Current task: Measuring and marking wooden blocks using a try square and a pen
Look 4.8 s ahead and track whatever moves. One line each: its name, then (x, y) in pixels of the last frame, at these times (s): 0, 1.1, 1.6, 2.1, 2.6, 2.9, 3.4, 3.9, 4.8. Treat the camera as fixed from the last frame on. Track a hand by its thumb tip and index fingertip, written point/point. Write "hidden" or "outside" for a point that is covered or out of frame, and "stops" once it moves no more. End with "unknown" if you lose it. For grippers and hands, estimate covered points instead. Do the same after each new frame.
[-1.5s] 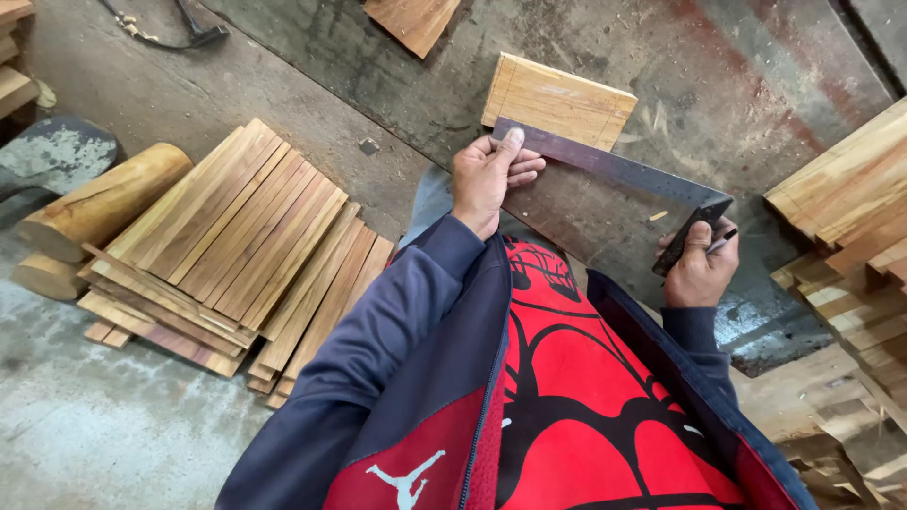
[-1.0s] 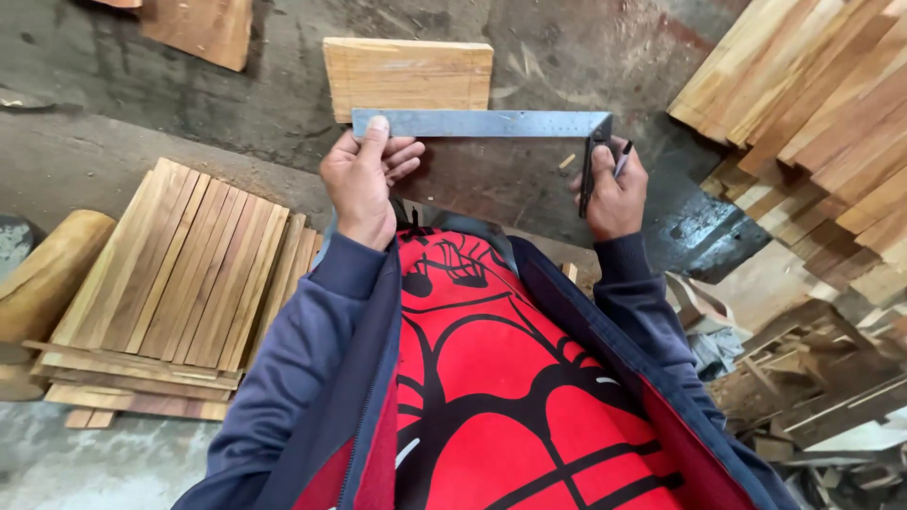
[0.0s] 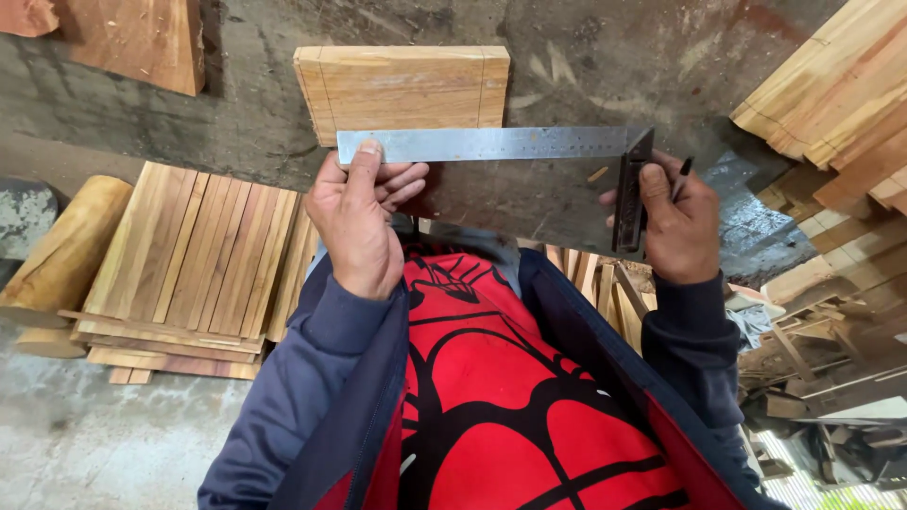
steel try square with black handle: (524, 143) (507, 125) (507, 121) (515, 112) (499, 113) (480, 110) (473, 106) stops
ballpoint pen with black cap: (680, 178) (678, 176) (675, 171) (773, 159) (594, 119) (571, 109) (575, 75) (569, 87) (566, 88)
left hand: (372, 144)/(376, 161) (333, 128)/(371, 143) (335, 122)/(371, 141) (347, 116)/(372, 137) (349, 115)/(377, 134) (345, 114)/(373, 138) (342, 110)/(373, 128) stops
right hand: (651, 168)/(634, 155) (647, 146)/(642, 146) (646, 143)/(646, 140) (807, 125)/(756, 104) (519, 121)/(548, 88) (498, 102)/(507, 89) (491, 87)/(502, 80) (501, 78)/(490, 89) (486, 82)/(489, 86)

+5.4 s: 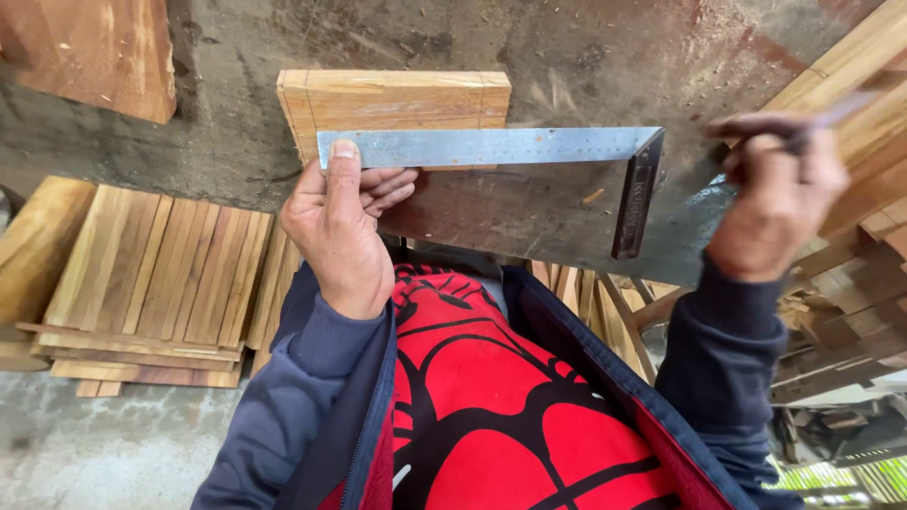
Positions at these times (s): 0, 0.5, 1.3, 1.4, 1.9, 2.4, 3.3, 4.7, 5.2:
small light wooden block: (395, 111) (395, 111) (403, 122) (404, 122) (399, 151) (399, 152) (397, 155) (384, 161) (386, 168)
steel try square with black handle: (522, 146) (567, 129) (442, 86) (441, 86) (387, 111) (419, 124) (422, 124) (401, 123) (401, 134)
ballpoint pen with black cap: (794, 123) (776, 155) (510, 165) (507, 168) (513, 166) (525, 162) (528, 167) (473, 175) (488, 228)
left hand: (342, 148)/(368, 160) (357, 182)/(374, 206) (448, 201)/(461, 142) (446, 204)/(461, 141) (457, 208)/(434, 163) (458, 205)/(440, 158) (454, 201)/(442, 160) (452, 217)/(428, 173) (435, 221)/(430, 175)
right hand: (759, 143)/(731, 129) (696, 164)/(697, 149) (458, 191)/(475, 184) (455, 193)/(472, 184) (469, 191)/(468, 177) (479, 190)/(476, 176) (484, 191)/(477, 176) (441, 160)/(444, 146) (464, 214)/(456, 212)

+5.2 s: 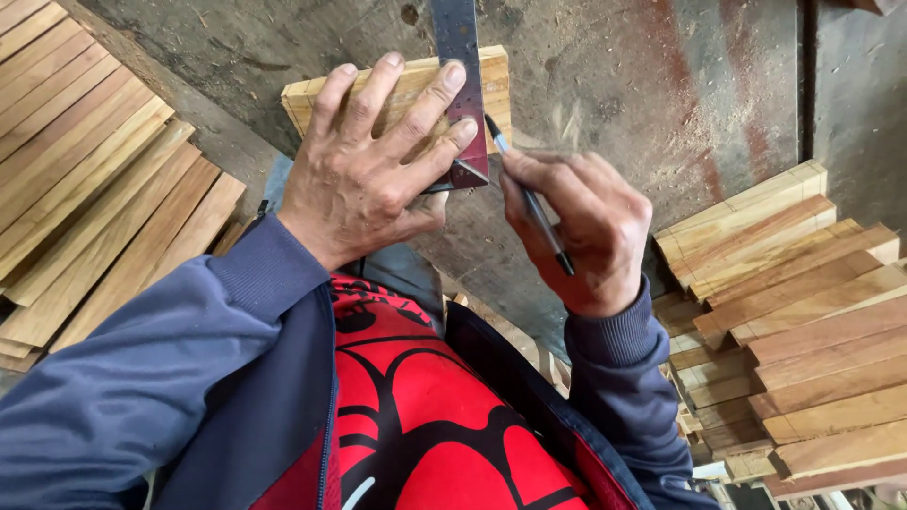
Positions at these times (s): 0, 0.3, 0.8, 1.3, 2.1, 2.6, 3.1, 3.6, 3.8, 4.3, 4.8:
small light wooden block: (404, 108) (407, 109) (441, 128) (488, 159) (507, 98) (507, 96) (520, 82) (515, 85) (514, 87) (516, 89) (510, 93)
steel try square with black handle: (459, 68) (463, 79) (533, 95) (615, 150) (553, 36) (545, 34) (542, 23) (544, 23) (544, 28) (543, 30) (559, 25)
ballpoint pen with black cap: (529, 195) (535, 237) (571, 244) (578, 320) (558, 241) (565, 238) (561, 237) (564, 236) (564, 238) (562, 238) (615, 271)
left hand: (445, 181)/(465, 128) (444, 185)/(466, 131) (454, 250)/(434, 102) (468, 209)/(494, 142) (510, 193)/(540, 158) (502, 191)/(537, 158) (512, 181)/(542, 153) stops
right hand: (507, 172)/(504, 164) (513, 218)/(507, 210) (539, 203)/(537, 188) (558, 286)/(565, 276) (527, 197)/(516, 191) (523, 195)/(512, 187) (515, 198)/(514, 193) (521, 194)/(512, 188) (521, 194)/(512, 187) (518, 197)/(513, 199) (645, 236)/(599, 232)

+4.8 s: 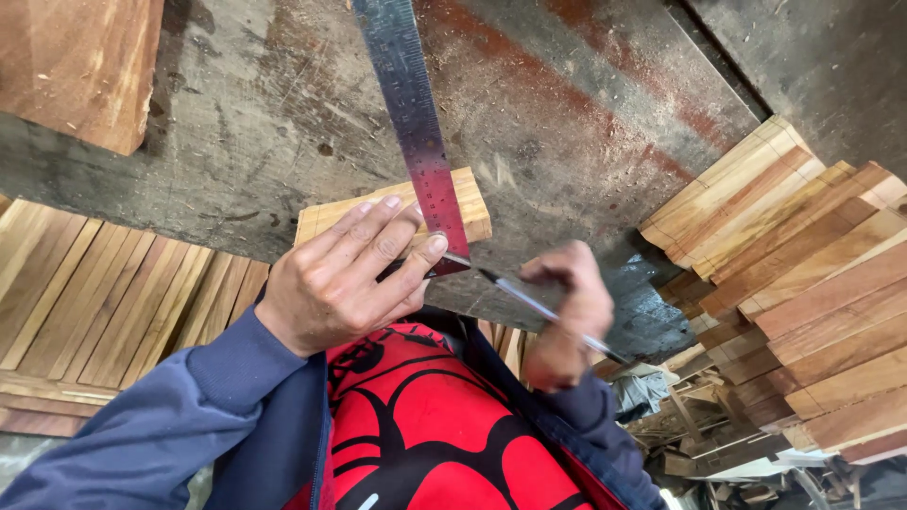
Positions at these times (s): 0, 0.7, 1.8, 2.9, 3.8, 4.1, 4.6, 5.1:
small light wooden block: (394, 213) (397, 221) (414, 187) (497, 301) (398, 297) (395, 272) (395, 249) (390, 239)
steel try square with black handle: (421, 142) (425, 152) (686, 214) (487, 362) (488, 219) (487, 225) (478, 209) (481, 211)
ballpoint pen with black cap: (546, 312) (537, 327) (621, 365) (472, 492) (403, 291) (409, 268) stops
left hand: (424, 274)/(440, 244) (425, 276)/(442, 245) (408, 241)/(411, 139) (361, 404)/(358, 384) (338, 236)/(342, 227) (347, 237)/(353, 233) (330, 224)/(330, 230) (340, 227)/(335, 236)
right hand: (561, 277)/(528, 278) (518, 273)/(495, 286) (607, 331)/(593, 308) (444, 492)/(433, 473) (378, 278)/(394, 255) (377, 269)/(394, 254) (384, 272)/(395, 253) (384, 271)/(393, 254)

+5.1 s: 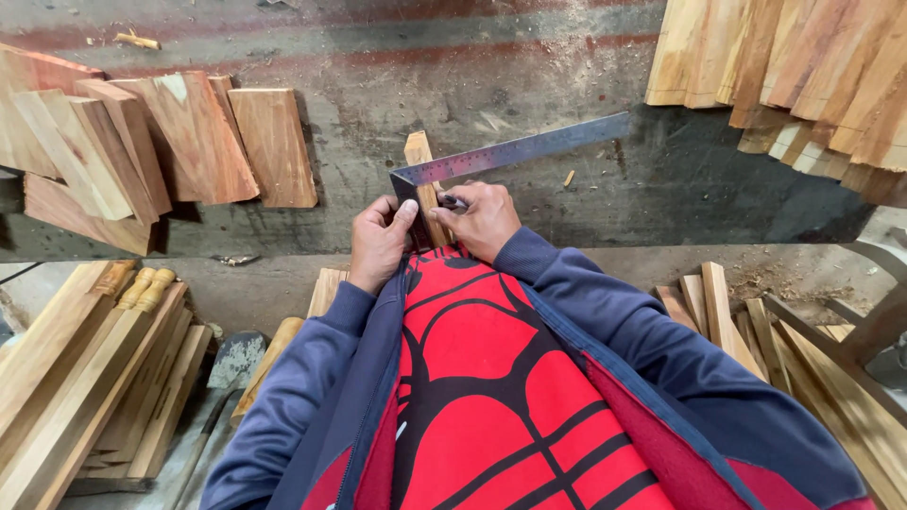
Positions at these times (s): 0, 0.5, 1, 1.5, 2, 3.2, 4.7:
small light wooden block: (427, 188) (421, 189) (421, 189) (421, 189) (444, 191) (417, 187) (650, 325)
steel try square with black handle: (493, 156) (447, 171) (422, 178) (452, 169) (506, 179) (461, 168) (644, 186)
ballpoint pen with black cap: (451, 203) (474, 158) (439, 162) (480, 170) (495, 210) (481, 149) (723, 215)
left hand: (410, 203)/(411, 211) (410, 208)/(409, 216) (413, 210)/(413, 218) (415, 209)/(415, 218) (440, 209)/(442, 211) (411, 184)/(416, 180) (588, 313)/(618, 291)
right hand: (436, 212)/(438, 201) (447, 143)/(441, 168) (418, 174)/(433, 164) (452, 162)/(479, 170) (466, 229)/(476, 198) (467, 159)/(462, 140) (699, 218)/(699, 209)

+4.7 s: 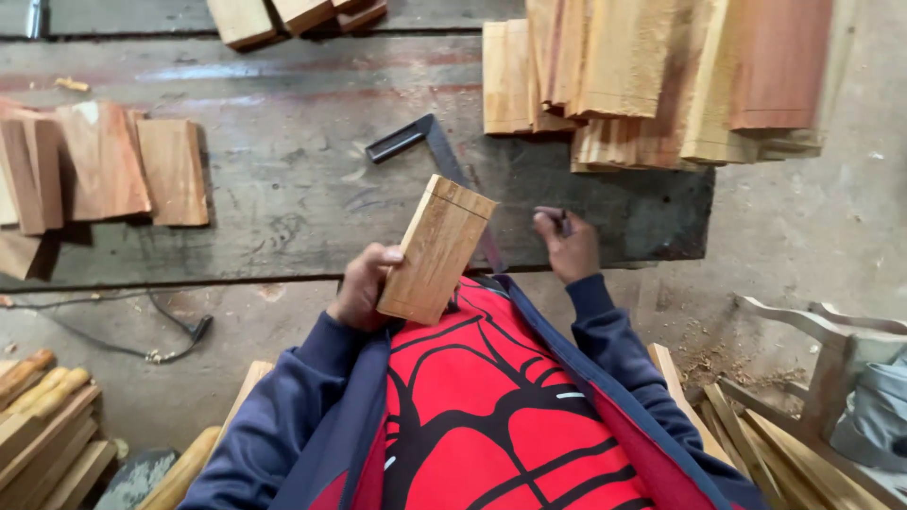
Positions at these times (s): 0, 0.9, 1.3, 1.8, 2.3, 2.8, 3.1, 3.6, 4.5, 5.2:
small light wooden block: (437, 249) (462, 217) (380, 189) (313, 210) (290, 219) (304, 220) (302, 214) (299, 221) (324, 223) (326, 218)
steel try square with black handle: (448, 160) (448, 160) (448, 160) (439, 162) (387, 185) (302, 204) (290, 190) (257, 185) (294, 210) (307, 199)
ballpoint pen with black cap: (553, 214) (544, 211) (494, 194) (477, 185) (452, 212) (395, 225) (375, 200) (344, 192) (369, 208) (367, 204)
left hand: (397, 258)/(434, 249) (440, 264)/(459, 186) (385, 237)/(341, 170) (324, 240)/(290, 205) (274, 231)/(265, 207) (282, 219)/(281, 212) (281, 215)/(282, 209) (271, 220)/(275, 214) (294, 237)/(298, 229) (299, 236)/(304, 229)
right hand: (533, 216)/(536, 213) (518, 212)/(505, 173) (466, 202)/(481, 177) (465, 204)/(481, 187) (434, 222)/(435, 205) (378, 237)/(376, 229) (356, 207)/(358, 197) (339, 212)/(328, 191) (363, 213)/(345, 201) (366, 209)/(341, 199)

